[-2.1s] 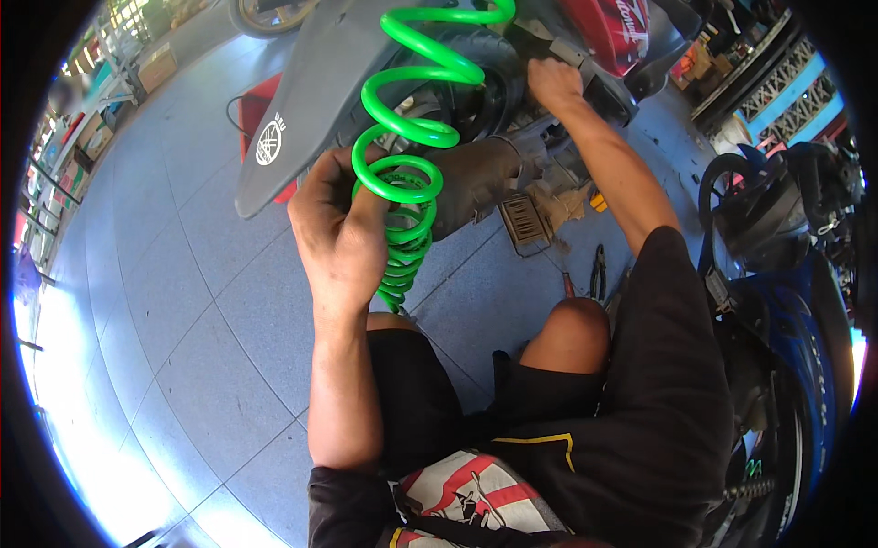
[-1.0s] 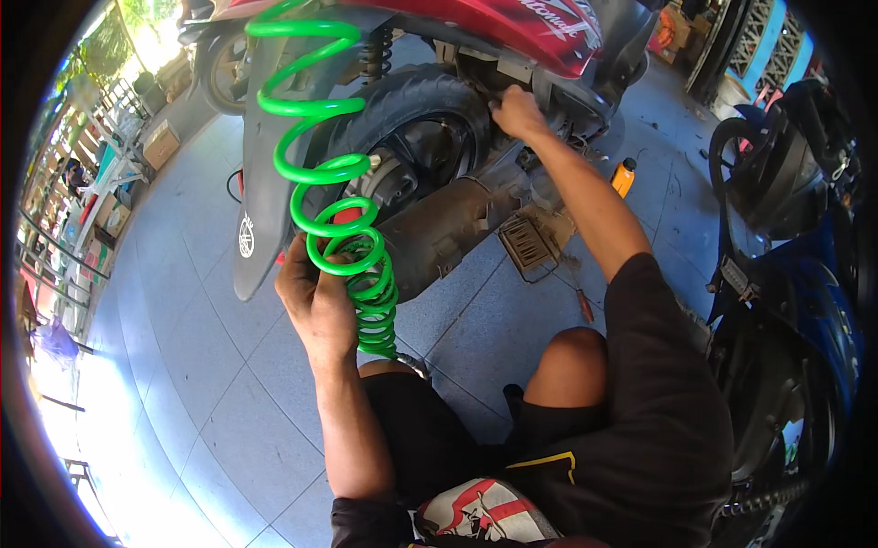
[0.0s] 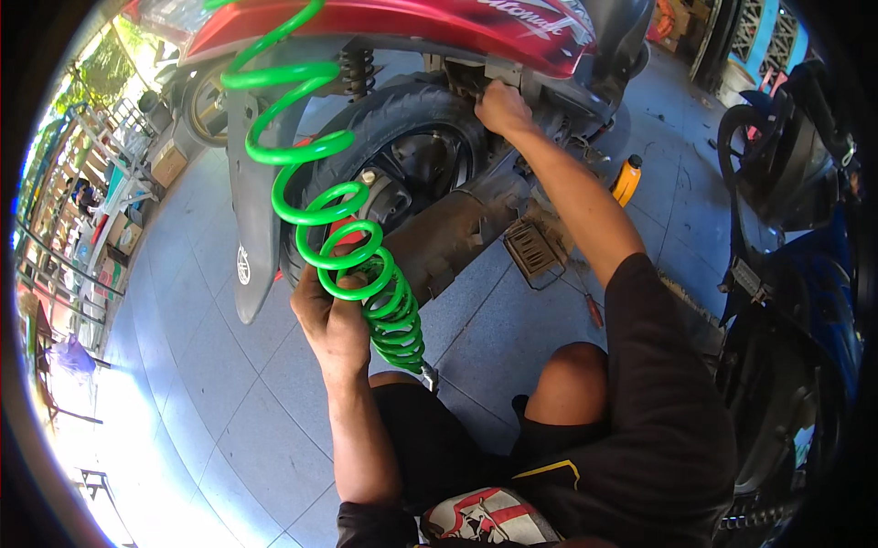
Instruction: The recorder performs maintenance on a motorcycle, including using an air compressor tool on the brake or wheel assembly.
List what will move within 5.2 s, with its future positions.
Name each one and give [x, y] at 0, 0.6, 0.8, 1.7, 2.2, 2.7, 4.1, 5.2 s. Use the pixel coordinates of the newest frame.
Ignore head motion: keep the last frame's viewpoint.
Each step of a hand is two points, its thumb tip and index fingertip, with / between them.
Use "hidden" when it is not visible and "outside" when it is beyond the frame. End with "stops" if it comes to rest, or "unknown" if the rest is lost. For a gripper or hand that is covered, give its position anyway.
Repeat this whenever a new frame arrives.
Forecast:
green coiled air hose: [336, 240] [346, 239] [346, 238] [348, 248] [349, 253] [338, 254] [361, 250] [348, 271]
left hand: [351, 273]/[352, 245] [352, 279]/[357, 248] [352, 273]/[356, 247] [346, 291]/[348, 259] [338, 285]/[342, 264] [332, 284]/[336, 265] [339, 276]/[343, 267] [329, 285]/[332, 275]
right hand: [483, 103]/[492, 96] [488, 109]/[500, 100] [482, 115]/[493, 102] [491, 110]/[501, 95] [512, 119]/[525, 109] [520, 136]/[534, 126] [499, 113]/[504, 108] [510, 124]/[516, 123]

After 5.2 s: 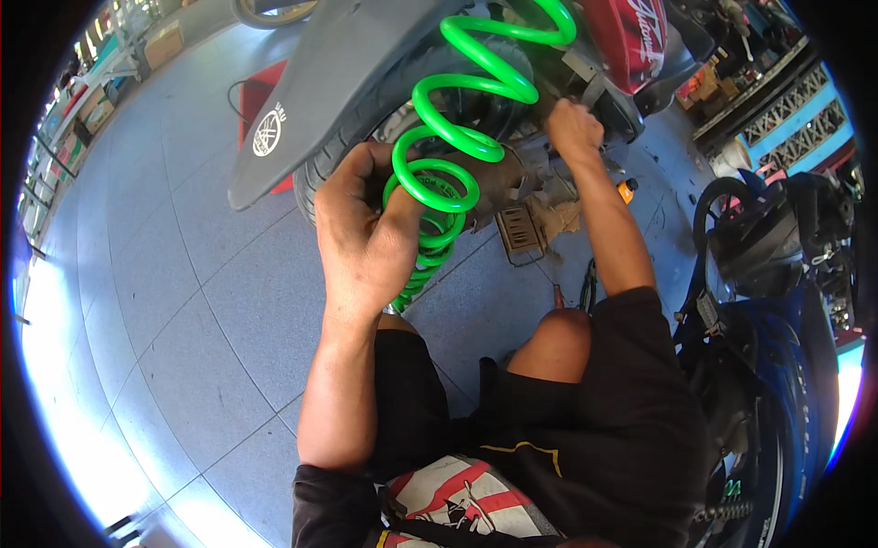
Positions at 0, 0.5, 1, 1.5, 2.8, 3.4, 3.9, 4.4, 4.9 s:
green coiled air hose: [439, 167] [439, 165] [429, 148] [421, 142] [419, 136] [412, 131] [420, 136] [426, 139] [424, 107]
left hand: [413, 174]/[412, 166] [410, 181]/[410, 169] [400, 167]/[402, 159] [393, 167]/[395, 161] [410, 171]/[414, 150] [417, 174]/[416, 143] [421, 174]/[421, 141] [412, 171]/[413, 166] [431, 161]/[417, 143]
right hand: [560, 109]/[561, 110] [537, 97]/[540, 99] [546, 112]/[555, 105] [543, 82]/[543, 84] [547, 99]/[548, 98] [540, 98]/[541, 92] [548, 96]/[548, 93] [545, 98]/[543, 95] [548, 97]/[556, 93]

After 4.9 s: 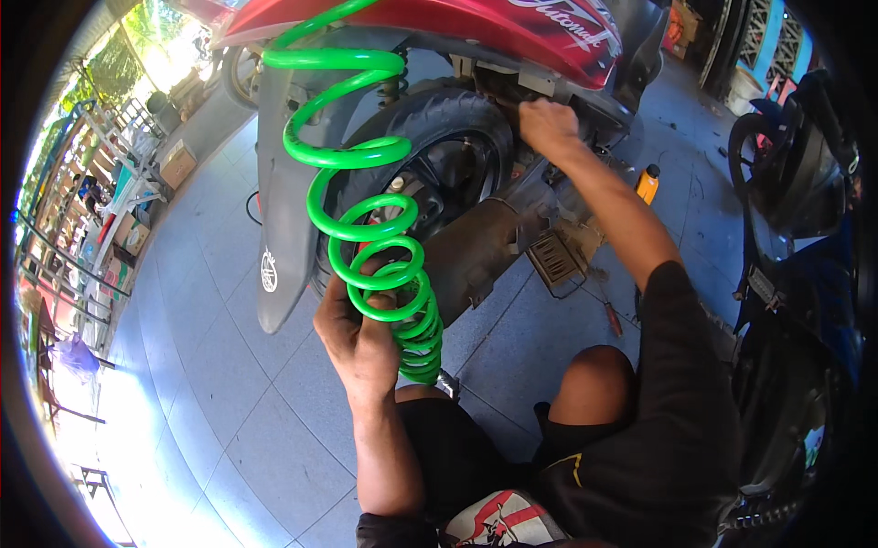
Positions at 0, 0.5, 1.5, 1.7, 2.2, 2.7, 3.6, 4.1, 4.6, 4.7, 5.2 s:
green coiled air hose: [368, 226] [352, 241] [424, 299] [423, 343] [485, 271] [521, 225] [596, 153] [612, 161] [629, 167] [606, 162] [621, 167]
metal air blow gun: [450, 385] [450, 385] [500, 388] [488, 392] [673, 251] [596, 175] [520, 92] [524, 90] [514, 96] stops
left hand: [384, 281]/[380, 256] [375, 285]/[369, 262] [446, 312]/[467, 293] [445, 353]/[474, 329] [483, 326]/[495, 306] [511, 323]/[512, 306] [573, 301]/[548, 277] [582, 302]/[559, 283] [576, 301]/[552, 281] [577, 302]/[554, 281] [584, 302]/[560, 279]
right hand: [525, 125]/[532, 116] [518, 117]/[518, 114] [481, 391]/[486, 405] [494, 431]/[500, 441] [670, 242]/[661, 245] [578, 157]/[574, 159] [501, 88]/[522, 90] [509, 95]/[529, 101] [510, 104]/[524, 100] [514, 110]/[526, 103] [511, 111]/[523, 99]

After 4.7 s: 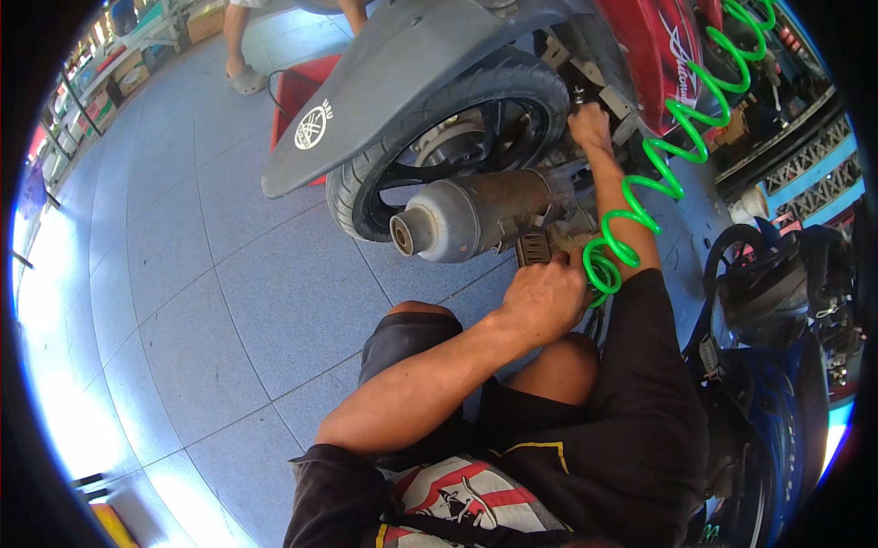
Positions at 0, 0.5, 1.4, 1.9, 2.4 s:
green coiled air hose: [654, 189] [664, 199] [651, 184] [644, 186] [670, 245]
metal air blow gun: [580, 103] [580, 100] [586, 106] [593, 135] [611, 226]
right hand: [573, 113]/[585, 113] [571, 112]/[584, 109] [573, 107]/[574, 119] [584, 139]/[592, 144] [597, 222]/[600, 226]

